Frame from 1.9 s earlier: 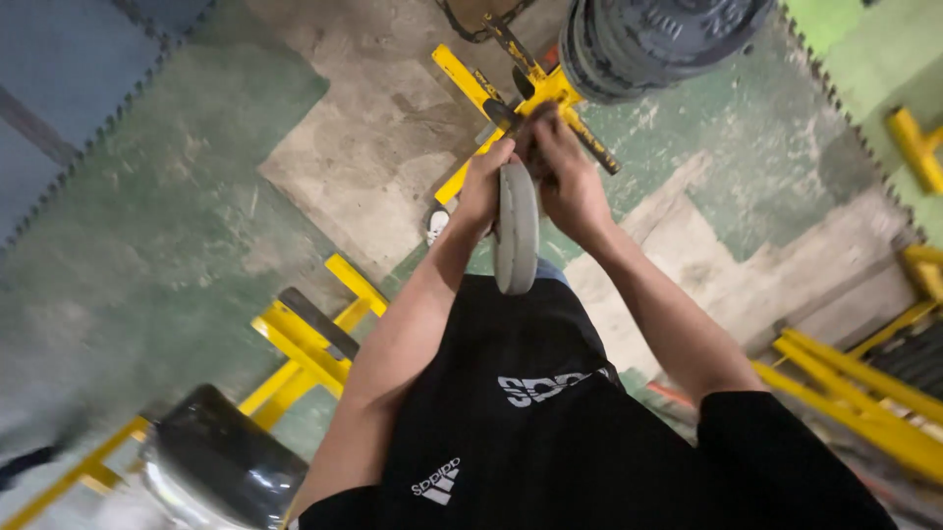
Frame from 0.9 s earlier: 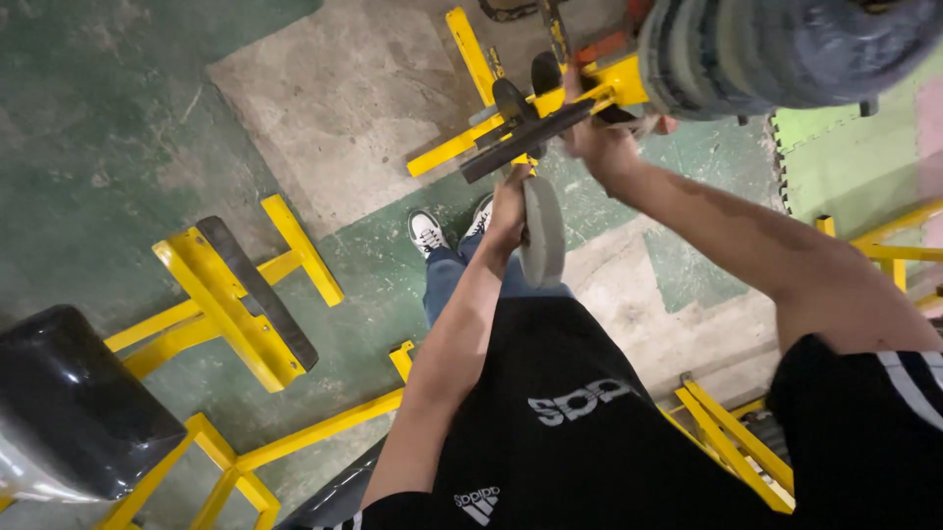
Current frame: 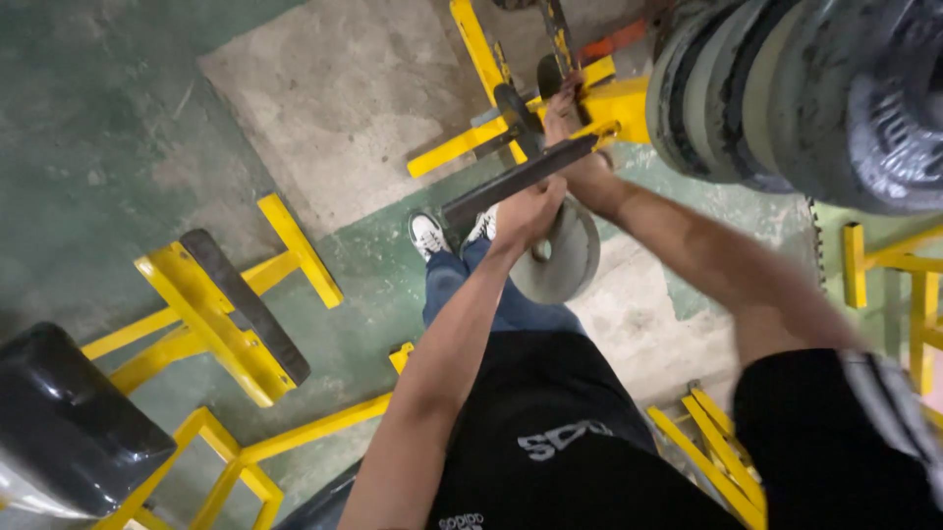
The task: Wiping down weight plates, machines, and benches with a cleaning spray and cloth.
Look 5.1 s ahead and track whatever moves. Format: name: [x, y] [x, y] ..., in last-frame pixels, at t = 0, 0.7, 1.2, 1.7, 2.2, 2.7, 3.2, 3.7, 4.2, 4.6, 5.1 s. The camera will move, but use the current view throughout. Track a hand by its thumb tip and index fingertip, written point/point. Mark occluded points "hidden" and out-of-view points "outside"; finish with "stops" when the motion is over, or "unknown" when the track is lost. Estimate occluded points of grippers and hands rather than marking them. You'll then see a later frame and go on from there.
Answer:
small grey weight plate: [556, 253] [548, 274] [547, 299] [633, 397] [771, 497] outside outside outside outside outside outside
dark brown cleaning cloth: [578, 118] [622, 200] [593, 365] [620, 460] outside outside outside outside outside outside outside
left hand: [559, 182]/[556, 180] [554, 210]/[548, 214] [541, 229]/[550, 247] [669, 344]/[627, 328] [820, 485]/[779, 438] outside/[867, 512] outside outside outside outside outside
right hand: [554, 138]/[545, 116] [605, 211]/[598, 179] [612, 336]/[599, 316] [650, 431]/[662, 412] outside/[765, 517] outside outside outside outside outside outside

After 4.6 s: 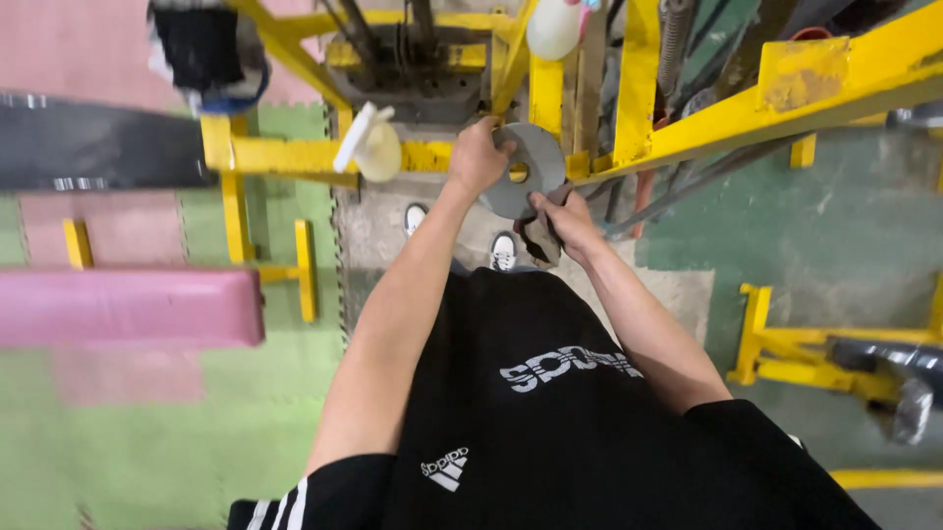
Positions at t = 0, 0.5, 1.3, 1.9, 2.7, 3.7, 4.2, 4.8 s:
small grey weight plate: [522, 171] [523, 146] [514, 118] stops
dark brown cleaning cloth: [541, 233] [520, 208] [475, 114] [428, 127] [518, 161] [503, 129] [507, 145] [528, 143]
pale yellow spray bottle with white nozzle: [374, 147] [374, 147] [374, 147] [390, 151] [440, 160] [420, 140] stops
left hand: [511, 145]/[498, 120] [515, 113]/[514, 89] [465, 112]/[461, 52] [364, 171]/[352, 99] [435, 159]/[441, 135] [402, 205]/[417, 86] [496, 157]/[505, 93] [519, 175]/[498, 119]
right hand: [534, 195]/[535, 189] [534, 174]/[538, 170] [476, 125]/[489, 103] [427, 115]/[424, 106] [524, 152]/[534, 137] [483, 127]/[501, 108] [457, 173]/[465, 136] [504, 166]/[518, 127]

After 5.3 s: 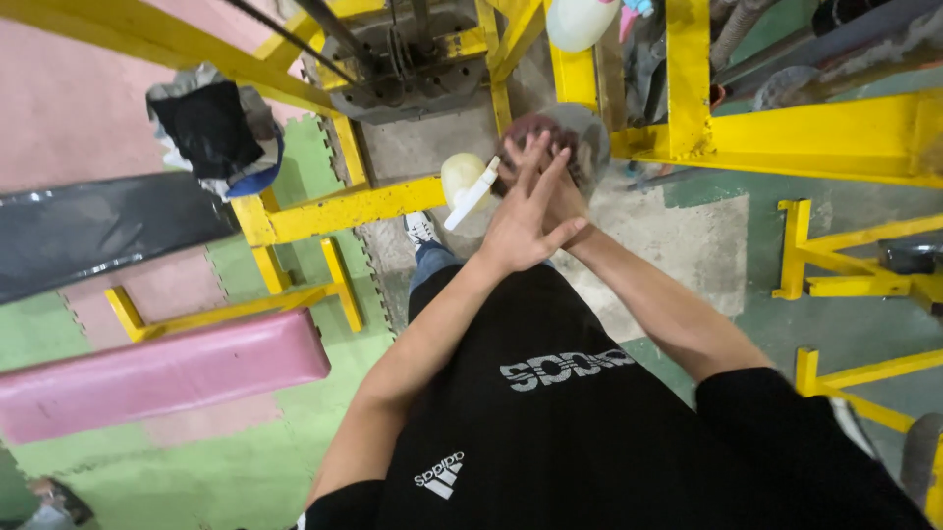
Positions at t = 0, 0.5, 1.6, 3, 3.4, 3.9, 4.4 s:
small grey weight plate: [570, 141] [570, 141] [570, 141] [561, 153] [560, 150] [612, 179] [567, 164]
dark brown cleaning cloth: [539, 150] [570, 164] [592, 154] [587, 227] [598, 221] [613, 223] [588, 183]
left hand: [584, 225]/[564, 150] [576, 212]/[558, 145] [561, 193]/[574, 175] [552, 206]/[589, 162] [552, 193]/[598, 157] [611, 211]/[615, 151] [568, 160]/[558, 121]
right hand: [516, 158]/[509, 122] [542, 207]/[534, 158] [586, 181]/[563, 158] [588, 223]/[588, 199] [605, 215]/[612, 194] [608, 200]/[624, 172] [588, 189]/[604, 148]

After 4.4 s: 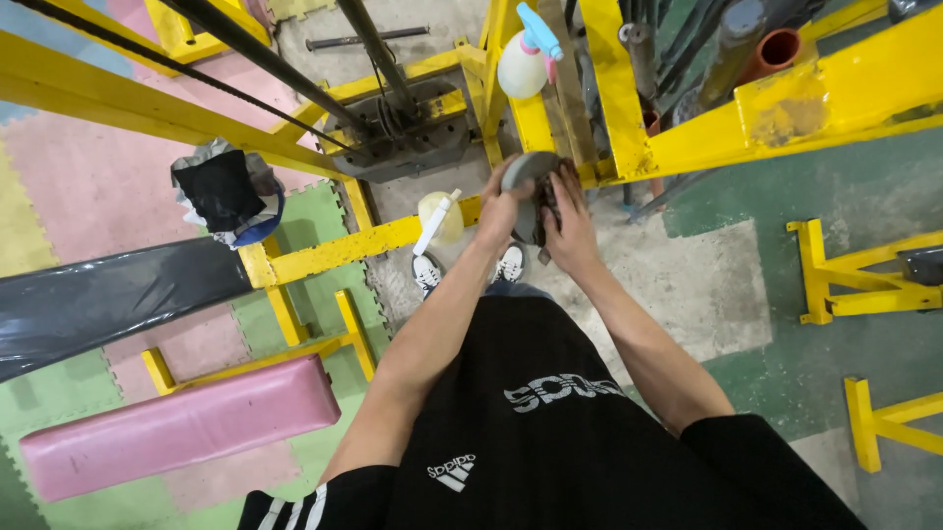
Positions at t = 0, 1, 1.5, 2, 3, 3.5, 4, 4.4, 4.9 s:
small grey weight plate: [529, 188] [515, 173] [514, 170] [513, 174] [527, 170] [531, 181] [541, 194] [592, 265] [720, 422]
dark brown cleaning cloth: [548, 203] [529, 146] [530, 143] [527, 150] [543, 189] [545, 235] [543, 242] [590, 313] [691, 458]
left hand: [529, 185]/[518, 153] [473, 148]/[455, 140] [497, 161]/[468, 144] [514, 181]/[478, 151] [496, 150]/[479, 138] [524, 135]/[502, 148] [536, 150]/[519, 148] [595, 221]/[579, 218] [746, 383]/[720, 368]
right hand: [549, 208]/[557, 170] [489, 168]/[491, 124] [485, 165]/[482, 134] [494, 180]/[503, 136] [533, 204]/[538, 167] [554, 206]/[565, 192] [550, 215]/[558, 202] [595, 286]/[609, 275] [709, 438]/[721, 427]

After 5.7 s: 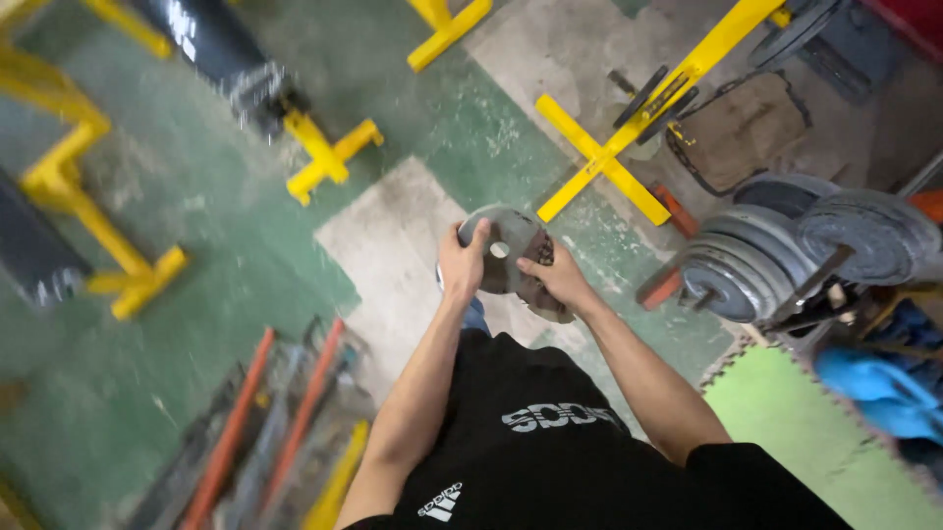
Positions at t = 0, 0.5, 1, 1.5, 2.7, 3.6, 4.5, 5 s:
small grey weight plate: [500, 250] [504, 121] [567, 24] outside outside outside stops
dark brown cleaning cloth: [542, 280] [529, 149] [599, 39] outside outside outside outside outside
left hand: [485, 221]/[472, 224] [497, 64]/[484, 71] outside outside outside outside outside outside
right hand: [518, 262]/[525, 241] [516, 123]/[532, 119] [586, 8]/[598, 15] outside outside outside outside outside

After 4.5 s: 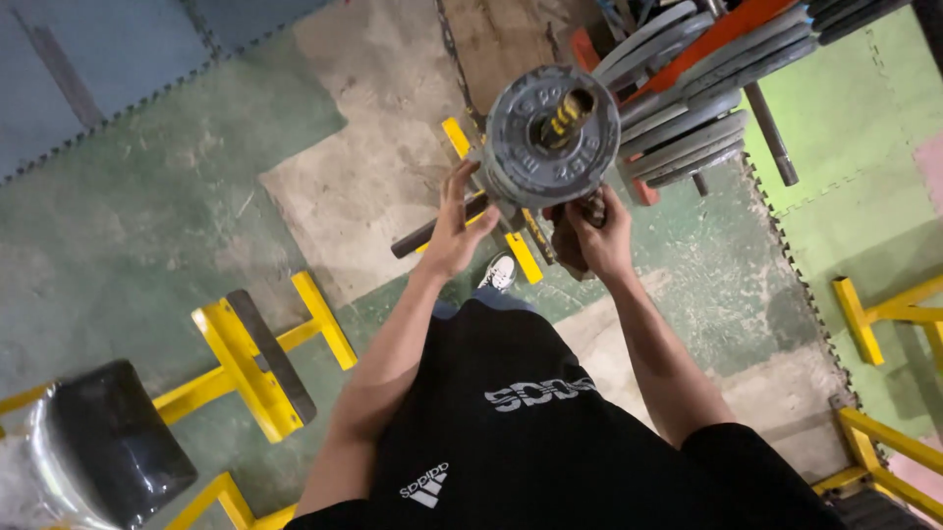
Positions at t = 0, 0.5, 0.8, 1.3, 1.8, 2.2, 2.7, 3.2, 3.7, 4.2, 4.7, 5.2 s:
dark brown cleaning cloth: [578, 233] [546, 311] [559, 396] [670, 508] outside outside outside outside outside outside outside outside
left hand: [497, 211]/[472, 161] [500, 315]/[489, 263] [510, 385]/[507, 336] [637, 480]/[656, 442] outside outside outside outside outside outside outside outside
right hand: [570, 207]/[577, 193] [539, 303]/[550, 288] [551, 388]/[564, 377] [664, 504]/[681, 488] outside outside outside outside outside outside outside outside

